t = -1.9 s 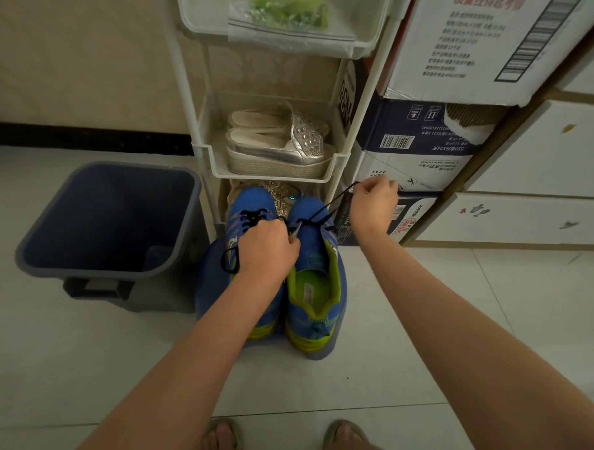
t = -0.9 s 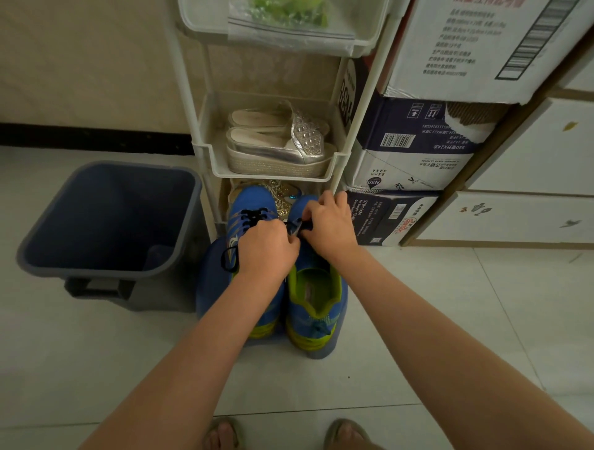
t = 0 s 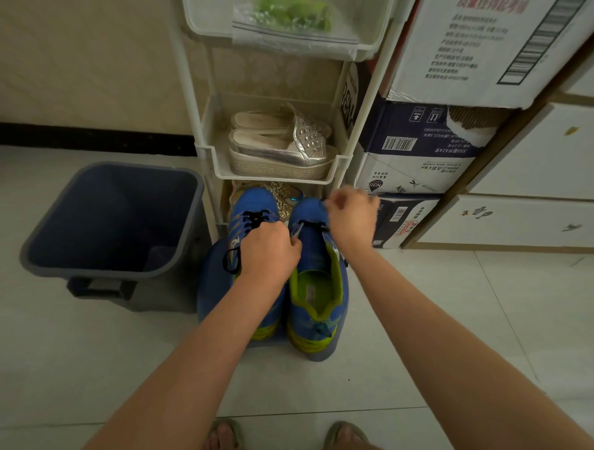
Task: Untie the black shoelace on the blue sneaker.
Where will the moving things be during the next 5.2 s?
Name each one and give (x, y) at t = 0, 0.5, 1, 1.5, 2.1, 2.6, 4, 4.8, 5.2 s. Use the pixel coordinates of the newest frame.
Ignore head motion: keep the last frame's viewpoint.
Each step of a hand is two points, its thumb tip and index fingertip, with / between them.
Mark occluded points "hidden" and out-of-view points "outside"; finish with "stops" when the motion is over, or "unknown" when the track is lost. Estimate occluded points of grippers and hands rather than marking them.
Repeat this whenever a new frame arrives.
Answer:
black shoelace: (316, 224) (318, 226) (316, 223) (317, 215) (322, 229) (320, 227) (297, 188) (288, 217) (304, 219)
left hand: (291, 233)/(281, 247) (304, 220)/(311, 206) (299, 207)/(304, 210) (299, 184)/(310, 194) (319, 221)/(317, 223) (318, 228)/(308, 220) (291, 184)/(293, 179) (287, 237)/(287, 237) (289, 234)/(285, 239)
right hand: (331, 198)/(332, 196) (323, 241)/(331, 241) (331, 239)/(332, 244) (332, 240)/(333, 244) (331, 240)/(332, 245) (331, 241)/(332, 247) (328, 242)/(332, 246) (305, 207)/(308, 209) (306, 213)/(325, 220)

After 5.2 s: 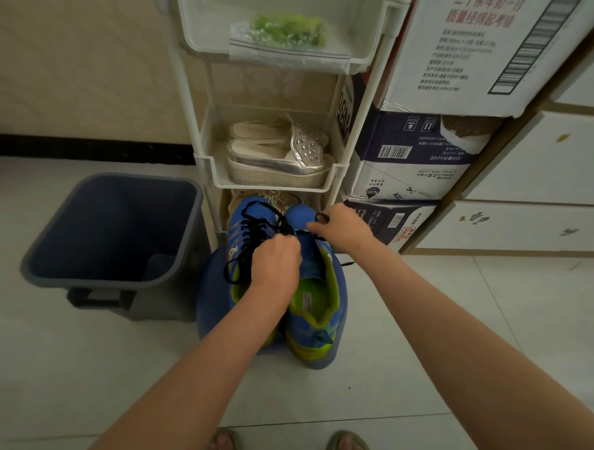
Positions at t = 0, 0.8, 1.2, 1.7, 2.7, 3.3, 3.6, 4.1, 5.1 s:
black shoelace: (302, 227) (357, 198) (302, 232) (300, 230) (300, 235) (304, 223) (337, 191) (357, 132) (320, 211)
left hand: (286, 242)/(283, 247) (293, 243)/(288, 250) (296, 244)/(289, 247) (293, 243)/(289, 246) (292, 245)/(286, 247) (291, 243)/(286, 248) (292, 244)/(288, 248) (298, 245)/(287, 236) (310, 235)/(305, 219)
right hand: (304, 222)/(322, 228) (370, 140)/(340, 151) (294, 236)/(322, 223) (291, 207)/(303, 220) (298, 230)/(312, 238) (299, 192)/(302, 217) (336, 131)/(343, 175) (397, 58)/(390, 95) (319, 220)/(315, 230)

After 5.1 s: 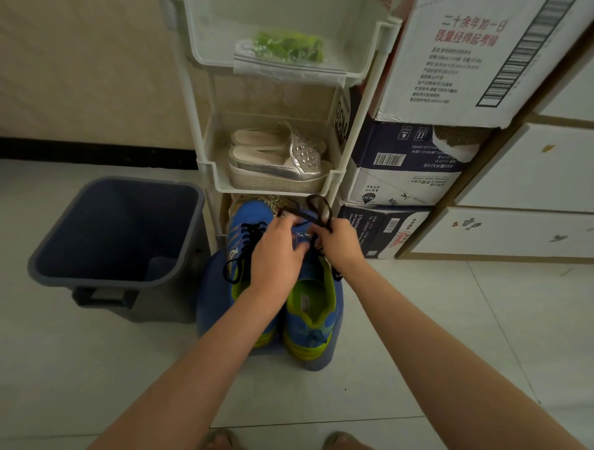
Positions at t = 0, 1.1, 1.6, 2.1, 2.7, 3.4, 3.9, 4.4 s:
blue and green sneaker: (251, 272) (251, 272) (251, 272) (253, 275) (255, 289) stops
black shoelace: (317, 215) (312, 264) (317, 301) (307, 302) (293, 304) stops
black shoelace: (246, 246) (246, 246) (246, 246) (251, 247) (252, 253) (255, 250) stops
left hand: (308, 238)/(303, 223) (296, 253)/(312, 239) (309, 274)/(333, 232) (242, 277)/(239, 252) (237, 256)/(249, 249) (246, 267)/(252, 258) (252, 268)/(253, 257) (250, 270)/(253, 255)
right hand: (317, 224)/(312, 233) (323, 266)/(327, 264) (328, 282)/(337, 266) (266, 253)/(274, 239) (240, 246)/(265, 263) (246, 248)/(256, 258) (257, 244)/(263, 247) (286, 231)/(278, 219)

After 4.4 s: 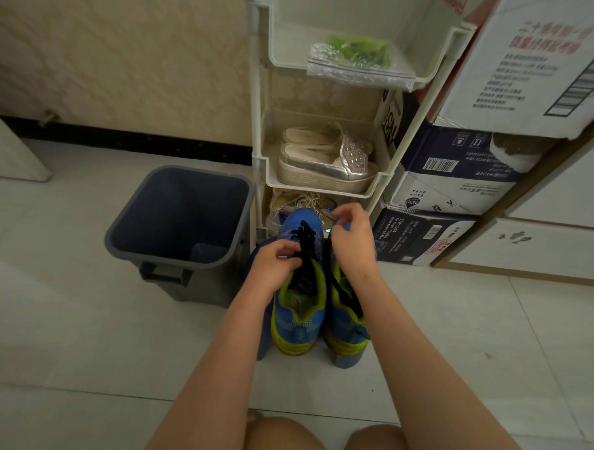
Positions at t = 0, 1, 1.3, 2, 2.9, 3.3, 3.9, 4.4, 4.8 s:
black shoelace: (307, 246) (297, 225) (297, 239) (296, 238) (307, 245) (298, 242) (305, 245) stops
left hand: (298, 262)/(301, 248) (270, 176)/(274, 171) (270, 220)/(280, 214) (262, 209)/(275, 209) (268, 244)/(270, 243) (292, 248)/(292, 243) (304, 253)/(305, 243) (276, 255)/(284, 254) (305, 255)/(305, 251)
right hand: (336, 228)/(329, 216) (316, 243)/(311, 237) (302, 253)/(305, 250) (302, 250)/(308, 249) (357, 207)/(357, 206) (294, 252)/(295, 246) (311, 259)/(313, 246) (312, 255)/(317, 250) (309, 256)/(315, 252)

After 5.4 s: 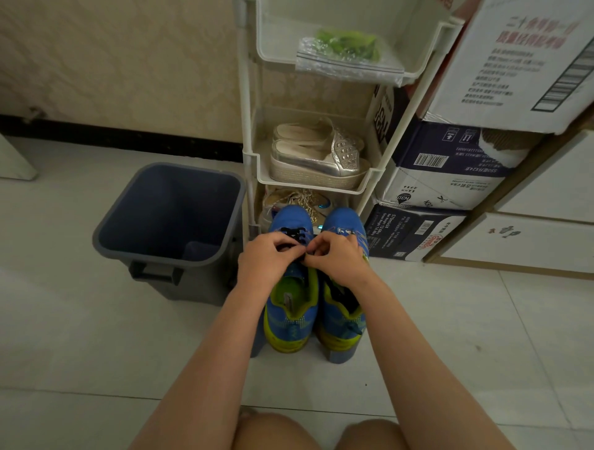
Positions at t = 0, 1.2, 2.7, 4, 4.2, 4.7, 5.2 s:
left hand: (304, 244)/(301, 242) (226, 214)/(231, 217) (289, 257)/(279, 254) (286, 257)/(273, 250) (284, 258)/(270, 249) (284, 258)/(270, 249) (294, 246)/(294, 235)
right hand: (302, 253)/(308, 249) (301, 254)/(308, 249) (303, 236)/(295, 225) (328, 221)/(327, 222) (325, 221)/(323, 205) (313, 226)/(320, 231) (296, 252)/(311, 254)

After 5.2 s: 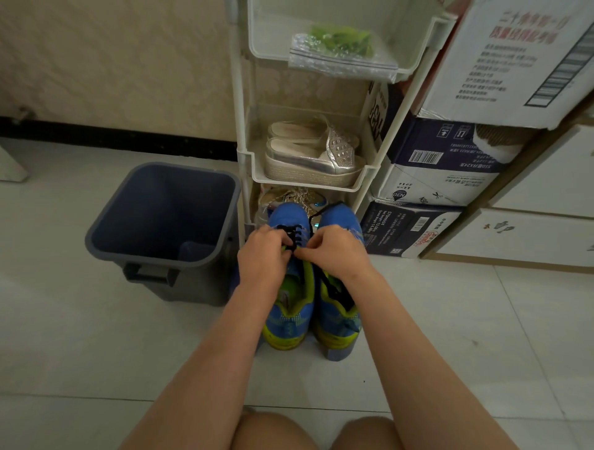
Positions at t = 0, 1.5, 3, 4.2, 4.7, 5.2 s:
black shoelace: (292, 237) (292, 238) (283, 237) (283, 237) (287, 237) (309, 234)
left hand: (290, 245)/(291, 233) (293, 249)/(289, 242) (250, 231)/(252, 223) (279, 248)/(276, 257) stops
right hand: (292, 251)/(307, 253) (301, 246)/(311, 248) (291, 246)/(288, 236) (289, 240)/(289, 238) (283, 252)/(288, 245) (367, 194)/(367, 202)

